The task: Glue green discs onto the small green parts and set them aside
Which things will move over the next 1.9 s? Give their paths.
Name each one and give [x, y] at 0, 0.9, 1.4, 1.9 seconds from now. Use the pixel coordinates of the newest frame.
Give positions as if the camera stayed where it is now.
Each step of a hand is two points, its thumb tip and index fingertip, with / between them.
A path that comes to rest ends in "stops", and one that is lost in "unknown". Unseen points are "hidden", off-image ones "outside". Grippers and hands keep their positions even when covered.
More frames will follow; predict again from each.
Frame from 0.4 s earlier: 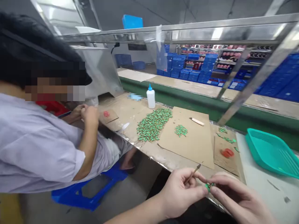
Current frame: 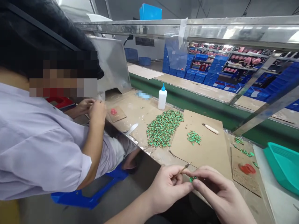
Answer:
small green part: [192, 179] [135, 124] [142, 124] [154, 126]
thin wooden glue stick: [181, 171] [128, 117] [144, 135] [172, 169]
left hand: [201, 185]/[195, 179] [138, 118]/[133, 119] unknown

